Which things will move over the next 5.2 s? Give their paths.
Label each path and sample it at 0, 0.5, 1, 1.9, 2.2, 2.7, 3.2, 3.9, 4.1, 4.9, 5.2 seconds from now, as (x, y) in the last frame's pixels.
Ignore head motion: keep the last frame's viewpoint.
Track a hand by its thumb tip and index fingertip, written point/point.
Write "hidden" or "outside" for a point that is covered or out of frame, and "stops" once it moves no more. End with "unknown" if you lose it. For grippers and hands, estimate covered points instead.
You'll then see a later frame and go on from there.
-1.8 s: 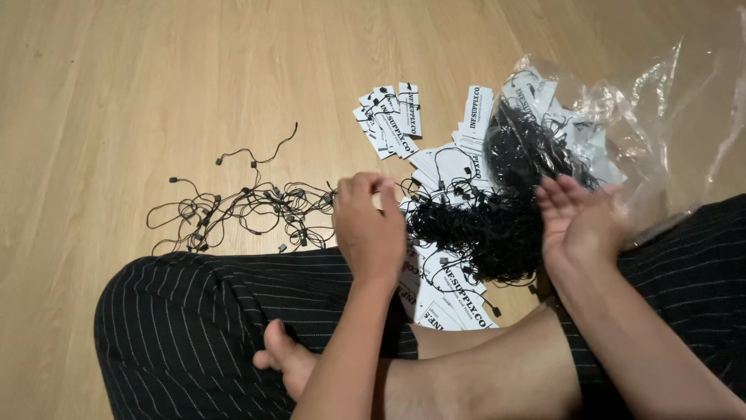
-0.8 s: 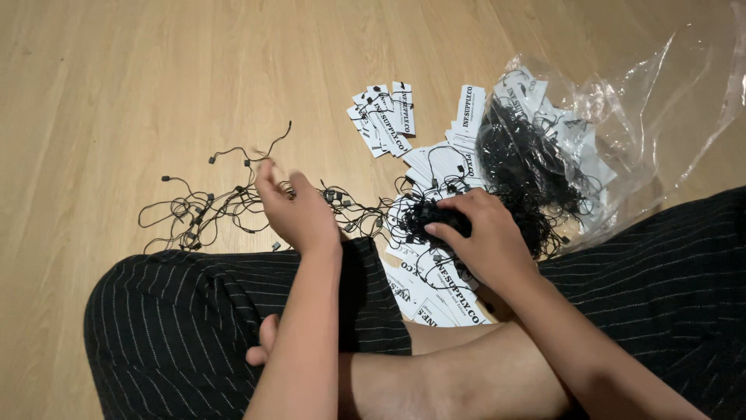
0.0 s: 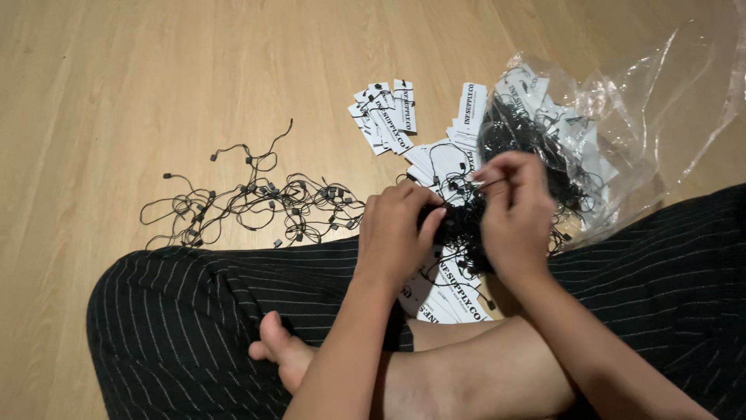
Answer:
black tag string: (480, 187) (550, 187) (540, 138) (446, 190) (440, 180) (284, 185) hidden hidden hidden hidden hidden
black tag string: hidden hidden hidden hidden hidden hidden hidden (475, 181) (477, 183) (454, 182) (447, 186)
left hand: (444, 213)/(439, 207) (426, 224)/(426, 211) (450, 200)/(448, 200) (446, 204)/(452, 182) (419, 173)/(423, 180) (312, 185)/(287, 168) (423, 223)/(429, 216) (415, 207)/(412, 205) (441, 209)/(432, 172) (438, 178)/(438, 195) (445, 192)/(446, 199)
right hand: (491, 163)/(491, 168) (584, 181)/(590, 168) (552, 117)/(557, 102) (437, 196)/(435, 197) (480, 163)/(464, 167) (430, 224)/(431, 213) (436, 235)/(433, 220) (486, 163)/(487, 162) (510, 159)/(508, 162) (464, 175)/(466, 170) (453, 177)/(450, 181)

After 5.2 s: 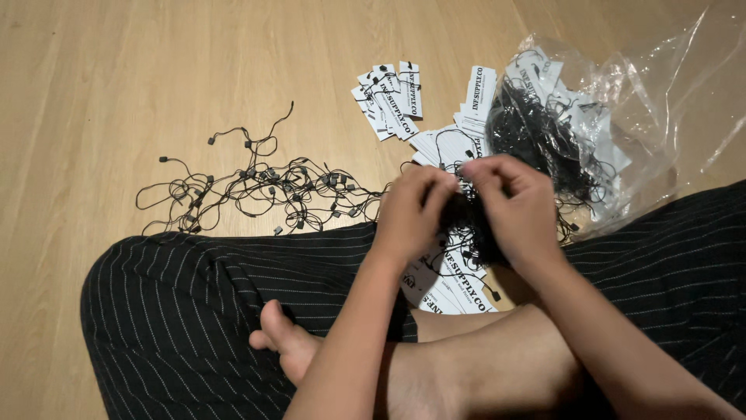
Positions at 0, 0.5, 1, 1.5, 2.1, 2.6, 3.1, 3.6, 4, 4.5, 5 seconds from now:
black tag string: (458, 173) (443, 183) (488, 168) (461, 171) (270, 141) hidden hidden hidden hidden hidden hidden
black tag string: hidden hidden hidden hidden hidden hidden hidden hidden hidden (464, 177) (498, 166)
left hand: (455, 178)/(456, 186) (432, 189)/(431, 156) (445, 194)/(441, 191) (452, 179)/(455, 176) (268, 137)/(274, 138) (322, 162)/(307, 152) (453, 192)/(453, 191) (453, 219)/(449, 203) (461, 207)/(461, 197) (451, 199)/(440, 200) (451, 176)/(442, 181)
right hand: (464, 163)/(462, 167) (444, 184)/(447, 183) (496, 156)/(492, 156) (473, 164)/(472, 163) (426, 214)/(423, 194) (467, 205)/(440, 176) (464, 201)/(468, 202) (467, 219)/(467, 213) (471, 180)/(459, 157) (469, 175)/(468, 164) (506, 153)/(519, 148)

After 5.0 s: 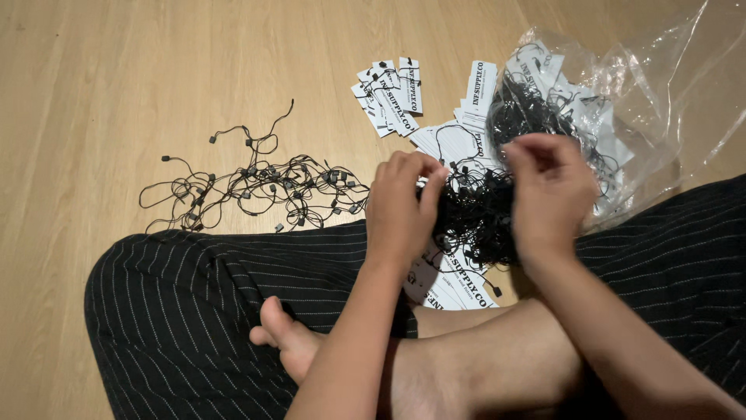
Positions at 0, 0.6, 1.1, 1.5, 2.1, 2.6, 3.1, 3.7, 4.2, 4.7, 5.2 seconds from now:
tangled bundle of black tag strings: (480, 215) (482, 225) (469, 216) (473, 209) (475, 211) (470, 210) (474, 219) (474, 223) (481, 222) (489, 231) (489, 219)
black tag string: (495, 161) (482, 185) (429, 148) (302, 142) (290, 138) stops
black tag string: hidden hidden hidden hidden hidden hidden (455, 171) (461, 165) (504, 151) (507, 143) (581, 129)
left hand: (449, 172)/(440, 177) (488, 207)/(481, 204) (405, 138)/(417, 140) (295, 161)/(265, 174) (417, 202)/(410, 198) (404, 161)/(417, 178) (455, 188)/(453, 174) (462, 179)/(462, 178) (436, 175)/(433, 159) (486, 198)/(466, 164) (452, 162)/(455, 187)
right hand: (503, 148)/(516, 142) (486, 152)/(485, 142) (489, 145)/(464, 161) (434, 211)/(437, 195) (448, 201)/(449, 193) (465, 200)/(462, 191) (464, 173)/(470, 164) (463, 157)/(467, 147) (526, 138)/(526, 142) (538, 134)/(520, 131) (617, 127)/(616, 120)

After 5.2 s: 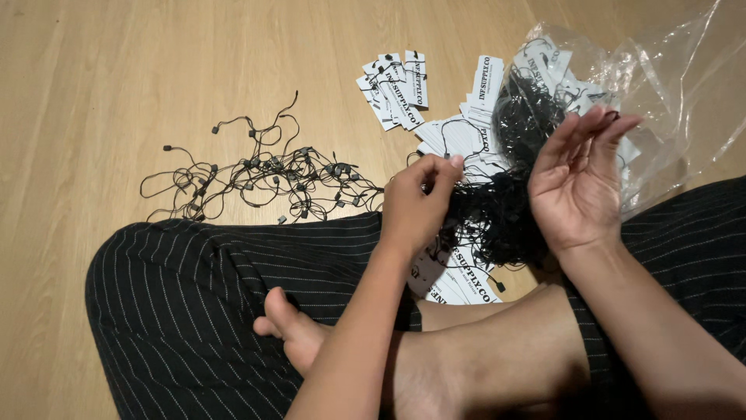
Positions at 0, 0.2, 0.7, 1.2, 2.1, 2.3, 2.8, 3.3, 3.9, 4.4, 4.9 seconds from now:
tangled bundle of black tag strings: (494, 216) (491, 216) (481, 220) (501, 224) (503, 221) (501, 222) (501, 224) (488, 225) (488, 215) (450, 223) (450, 223)
black tag string: (589, 126) (544, 136) (473, 159) (510, 166) (486, 149) (497, 150) (520, 120) (464, 171) (486, 152) (490, 82) (478, 160)
black tag string: hidden hidden hidden hidden hidden hidden hidden hidden hidden (432, 130) (469, 178)
left hand: (458, 157)/(460, 183) (456, 151)/(461, 163) (465, 167)/(466, 158) (484, 189)/(482, 168) (497, 181)/(488, 144) (474, 161)/(491, 157) (488, 192)/(492, 195) (460, 168)/(463, 161) (449, 152)/(455, 158) (400, 131)/(414, 130) (444, 135)/(501, 130)
right hand: (626, 124)/(624, 116) (573, 132)/(552, 132) (471, 159)/(484, 155) (545, 125)/(537, 123) (485, 144)/(483, 138) (512, 124)/(512, 125) (616, 12)/(596, 23) (468, 190)/(468, 172) (520, 156)/(514, 141) (545, 89)/(516, 82) (502, 107)/(473, 82)

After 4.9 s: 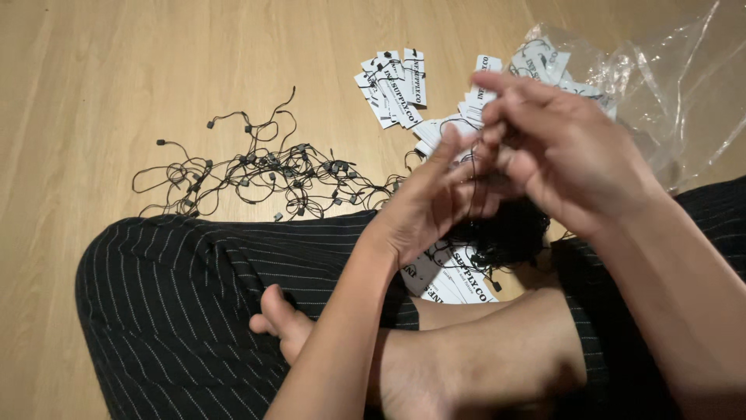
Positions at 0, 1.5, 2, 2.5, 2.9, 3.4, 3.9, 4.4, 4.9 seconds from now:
tangled bundle of black tag strings: (495, 222) (495, 222) (495, 222) (495, 222) (495, 222) (495, 222) (495, 222) (474, 212) (473, 217)
black tag string: (480, 157) (406, 158) (405, 156) (410, 155) (454, 125) (339, 123) (327, 107) stops
black tag string: (472, 175) (389, 179) (390, 174) (392, 177) (332, 168) (222, 129) hidden hidden hidden
left hand: (449, 130)/(503, 127) (395, 159)/(397, 155) (399, 155)/(398, 149) (404, 155)/(399, 150) (343, 175)/(354, 174) (220, 140)/(216, 127) (319, 168)/(303, 153) (432, 198)/(434, 200) (460, 183)/(456, 182)
right hand: (508, 103)/(477, 78) (401, 142)/(404, 155) (401, 139)/(401, 154) (408, 139)/(407, 153) (488, 98)/(483, 111) (342, 108)/(337, 109) (433, 157)/(435, 138) (453, 198)/(458, 183) (458, 157)/(460, 152)

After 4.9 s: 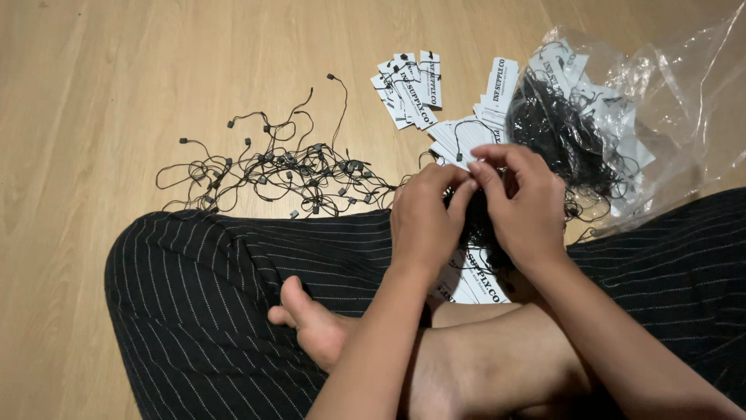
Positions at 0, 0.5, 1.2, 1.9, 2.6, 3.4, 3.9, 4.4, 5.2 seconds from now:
tangled bundle of black tag strings: (487, 216) (501, 218) (500, 221) (509, 215) (508, 216) (510, 215) (507, 213) (506, 221) (505, 220)
black tag string: (472, 170) (494, 166) (488, 175) (534, 109) (506, 163) (521, 147) (535, 141) (482, 160) (468, 164)
left hand: (473, 185)/(469, 184) (468, 181)/(462, 187) (487, 189)/(480, 148) (458, 182)/(455, 181) (488, 177)/(502, 178) (487, 189)/(492, 180) (452, 181)/(461, 170) (475, 163)/(479, 167) (512, 212)/(497, 167)
right hand: (472, 160)/(474, 154) (509, 159)/(522, 139) (503, 177)/(473, 163) (557, 126)/(547, 113) (518, 155)/(506, 145) (538, 114)/(530, 128) (551, 108)/(552, 131) (479, 170)/(479, 169) (477, 162)/(464, 197)

